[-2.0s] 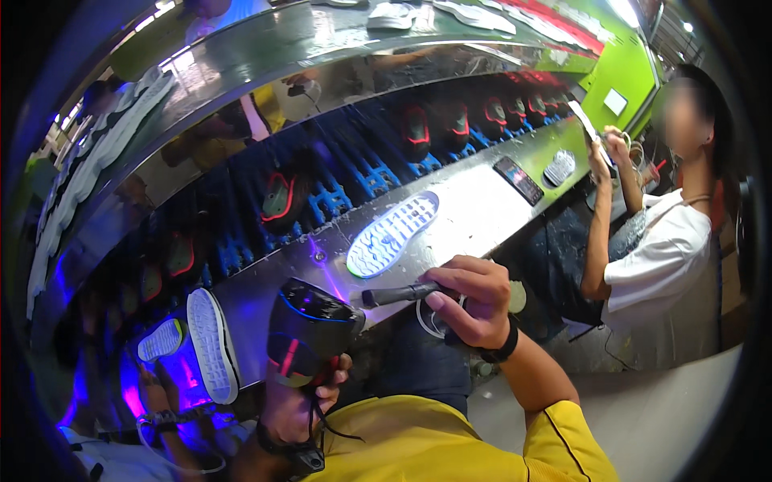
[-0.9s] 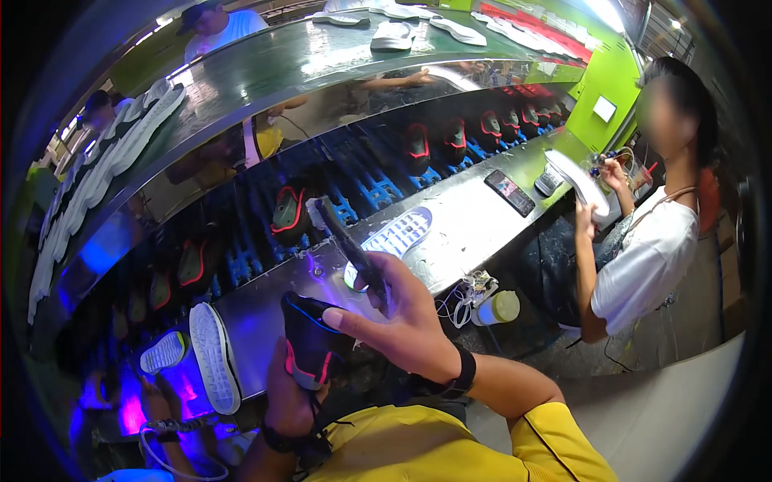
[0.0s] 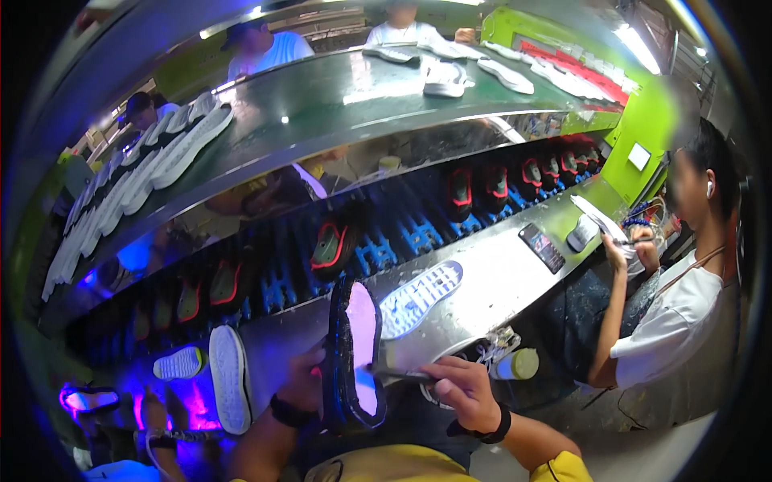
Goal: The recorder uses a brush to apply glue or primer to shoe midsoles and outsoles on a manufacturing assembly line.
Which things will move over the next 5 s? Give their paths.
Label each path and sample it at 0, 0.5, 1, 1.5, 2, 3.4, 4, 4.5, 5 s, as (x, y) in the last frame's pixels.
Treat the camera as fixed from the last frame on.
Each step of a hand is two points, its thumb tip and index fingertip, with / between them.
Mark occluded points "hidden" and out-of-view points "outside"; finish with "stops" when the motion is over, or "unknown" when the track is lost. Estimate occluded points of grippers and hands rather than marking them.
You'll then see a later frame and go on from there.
black glue brush: (408, 375) (480, 335) (468, 328) (431, 322) (442, 338) (423, 333) (378, 324) (376, 334) (376, 334)
black shoe upper with red collar: (353, 355) (393, 227) (399, 221) stops
white shoe sole: (229, 377) (229, 377) (229, 377) (227, 377) (248, 245) (208, 147) stops
black shoe upper with red collar: (224, 284) (224, 284) (224, 284) (224, 284) (224, 284) (235, 283) (238, 342) (257, 265) (265, 267)
left hand: (318, 354)/(348, 334) (406, 217)/(396, 189) (394, 303)/(372, 255) (251, 433)/(230, 417) (256, 367)/(228, 340) (250, 277)/(244, 274) (223, 351)/(236, 347) (258, 258)/(260, 261) (262, 258)/(268, 263)
right hand: (437, 386)/(424, 367) (501, 346)/(484, 339) (486, 340)/(469, 337) (445, 341)/(428, 339) (459, 361)/(443, 365) (426, 357)/(416, 353) (360, 363)/(378, 327) (419, 393)/(436, 363) (425, 382)/(440, 354)

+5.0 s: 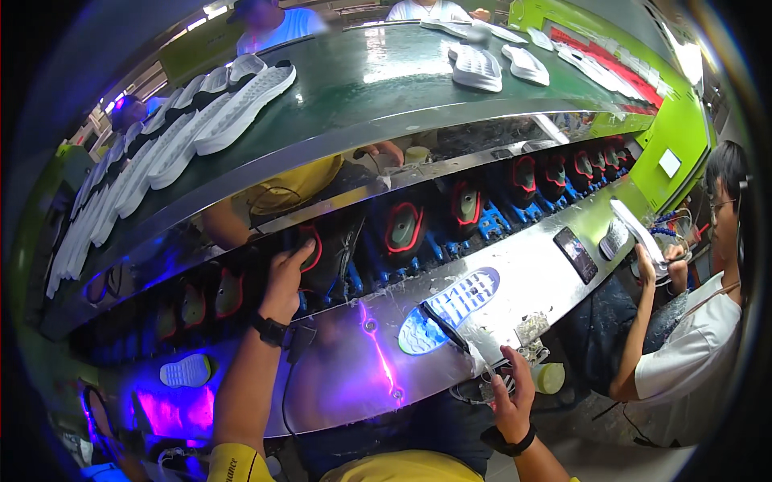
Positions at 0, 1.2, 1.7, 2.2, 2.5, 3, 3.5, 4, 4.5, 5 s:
black glue brush: (444, 327) (444, 327) (444, 327) (444, 327) (444, 327) (445, 320) (422, 352) (349, 378) (339, 395) (338, 433)
black shoe upper with red collar: (316, 253) hidden (355, 261) stops
black shoe upper with red collar: (403, 228) (400, 227) (407, 362) (367, 417) (338, 417) (289, 392) (292, 432) (298, 440) (294, 442) (292, 444)
left hand: (311, 243)/(316, 248) (375, 211)/(379, 206) (364, 378)/(363, 347) (312, 397)/(312, 368) (324, 406)/(320, 373) (323, 400)/(275, 355) (333, 443)/(276, 417) (334, 459)/(290, 445) (330, 460)/(286, 449) (327, 458)/(283, 448)
right hand: (494, 379)/(509, 350) (514, 392)/(528, 366) (427, 377)/(400, 375) (378, 453)/(371, 415) (367, 456)/(360, 411) (454, 344)/(466, 327) (427, 381)/(426, 365) (365, 390)/(364, 395) (353, 405)/(356, 406) (354, 438)/(353, 433)

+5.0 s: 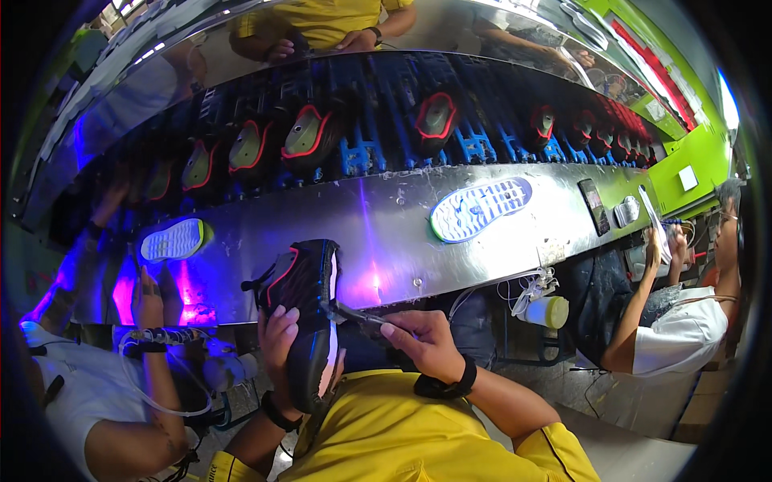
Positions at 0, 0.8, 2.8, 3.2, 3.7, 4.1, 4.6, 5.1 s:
black glue brush: (359, 317) (380, 342) (382, 252) (402, 257) (422, 290) (432, 338) (456, 318) (479, 280)
black shoe upper with red collar: (304, 323) (312, 315) (274, 190) (340, 292) (349, 300) (323, 286) (329, 282) (335, 289)
left hand: (340, 351)/(296, 325) (356, 345)/(315, 303) (295, 240)/(248, 162) (340, 326)/(306, 242) (349, 333)/(320, 242) (310, 286)/(289, 218) (304, 246)/(307, 217) (299, 247)/(338, 248)
right hand: (384, 323)/(378, 320) (406, 360)/(402, 350) (406, 275)/(400, 273) (437, 285)/(433, 272) (461, 310)/(460, 295) (478, 350)/(474, 334) (512, 330)/(509, 309) (543, 288)/(544, 261)

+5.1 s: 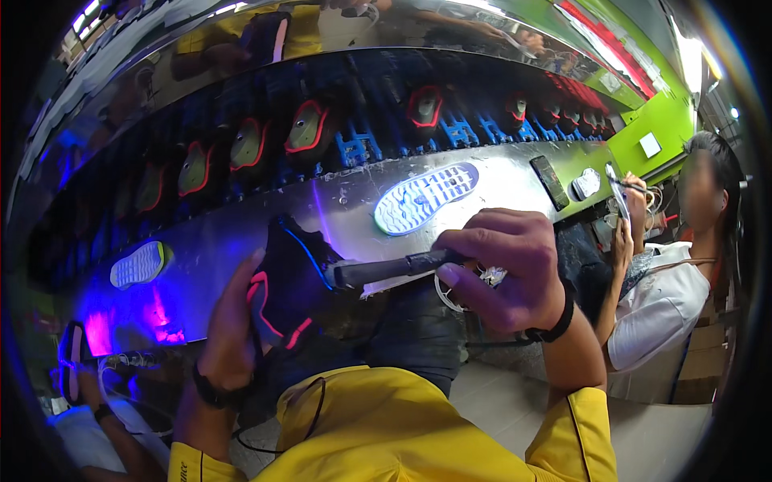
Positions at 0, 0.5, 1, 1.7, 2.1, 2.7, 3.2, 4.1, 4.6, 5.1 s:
black glue brush: (388, 269) (380, 264) (381, 277) (442, 254) (525, 244) (493, 261) (476, 269) (411, 239) (423, 259) (360, 265)
black shoe upper with red collar: (425, 107) (425, 107) (425, 107) (425, 107) (404, 105) (366, 103) (313, 133) (276, 223) (296, 228) (253, 261)
black shoe upper with red collar: (293, 283) (279, 290) (286, 297) (374, 255) (473, 125) (446, 103) stops
left hand: (252, 251)/(285, 249) (278, 306)/(303, 297) (295, 319)/(329, 310) (344, 231)/(381, 235) (496, 116)/(486, 86) (409, 94)/(397, 85) (323, 125)/(310, 119) (261, 272)/(254, 236) (298, 243)/(282, 188) (271, 297)/(209, 214)
right hand: (446, 273)/(442, 249) (436, 265)/(428, 234) (426, 279)/(414, 255) (466, 265)/(461, 266) (531, 260)/(519, 260) (498, 279)/(489, 282) (489, 292)/(474, 291) (421, 279)/(416, 262) (434, 289)/(429, 278) (381, 285)/(378, 289)

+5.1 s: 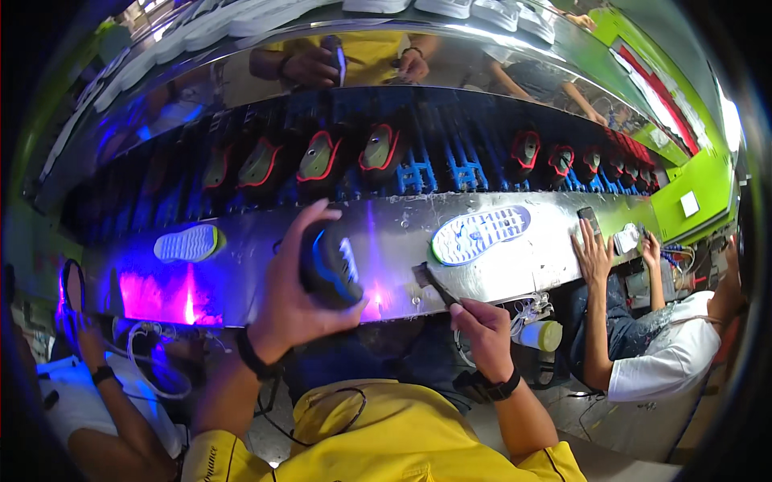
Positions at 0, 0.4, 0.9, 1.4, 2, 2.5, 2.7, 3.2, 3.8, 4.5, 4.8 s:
black glue brush: (437, 287) (385, 283) (364, 308) (383, 354) (435, 332) (378, 261) (367, 270) (388, 274) (403, 316) (406, 345) (415, 336)
black shoe upper with red collar: (330, 263) (320, 329) (317, 336) (327, 338) (367, 298) (319, 234) (307, 225) (297, 231) (336, 323) (313, 304) (317, 288)
left hand: (360, 301)/(323, 201) (345, 369)/(319, 321) (341, 376)/(313, 344) (352, 368)/(330, 324) (377, 322)/(362, 250) (346, 291)/(320, 197) (328, 283)/(307, 189) (313, 276)/(277, 205) (332, 350)/(312, 262) (306, 300)/(294, 229) (302, 271)/(296, 222)
right hand: (454, 309)/(449, 313) (403, 299)/(400, 301) (385, 324)/(378, 330) (407, 372)/(402, 364) (463, 354)/(466, 332) (403, 280)/(399, 261) (386, 285)/(382, 268) (405, 295)/(404, 287) (435, 329)/(433, 314) (442, 359)/(440, 344) (460, 351)/(458, 333)

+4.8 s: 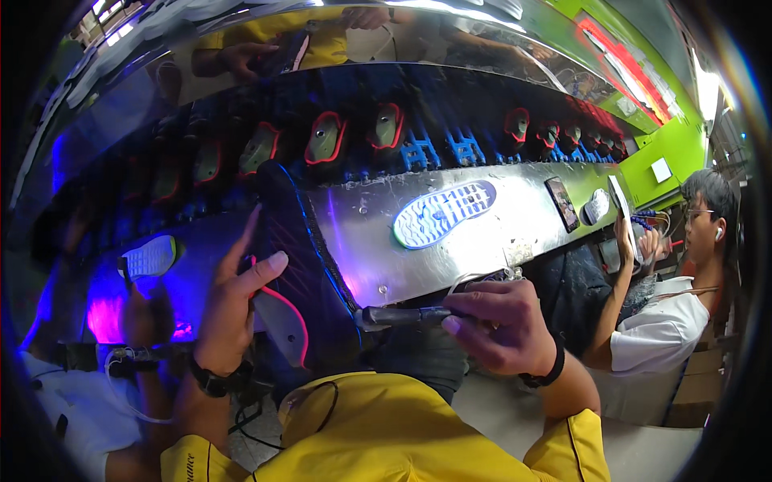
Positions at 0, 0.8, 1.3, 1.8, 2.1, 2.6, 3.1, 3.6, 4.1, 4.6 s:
black glue brush: (404, 316) (420, 282) (416, 258) (413, 270) (431, 258) (505, 249) (504, 260) (451, 280) (344, 283) (297, 275)
black shoe upper with red collar: (299, 275) (314, 280) (303, 284) (310, 289) (376, 275) (454, 132) (461, 125) stops
black shoe upper with red collar: (324, 137) (324, 137) (324, 137) (324, 137) (324, 137) (324, 137) (372, 108) (155, 162) (225, 313) (241, 339)
left hand: (281, 259)/(270, 210) (277, 253)/(288, 237) (318, 341)/(330, 297) (290, 297)/(335, 307) (332, 249)/(362, 248) (467, 121)/(465, 98) (363, 128)/(357, 113) (259, 159)/(270, 150) (267, 336)/(220, 278) (273, 369)/(233, 345)
right hand: (451, 326)/(447, 308) (473, 289)/(469, 266) (475, 261)/(464, 231) (447, 275)/(441, 261) (459, 267)/(453, 263) (515, 264)/(503, 267) (511, 276)/(500, 282) (459, 302)/(450, 306) (360, 302)/(364, 302) (314, 288)/(318, 298)

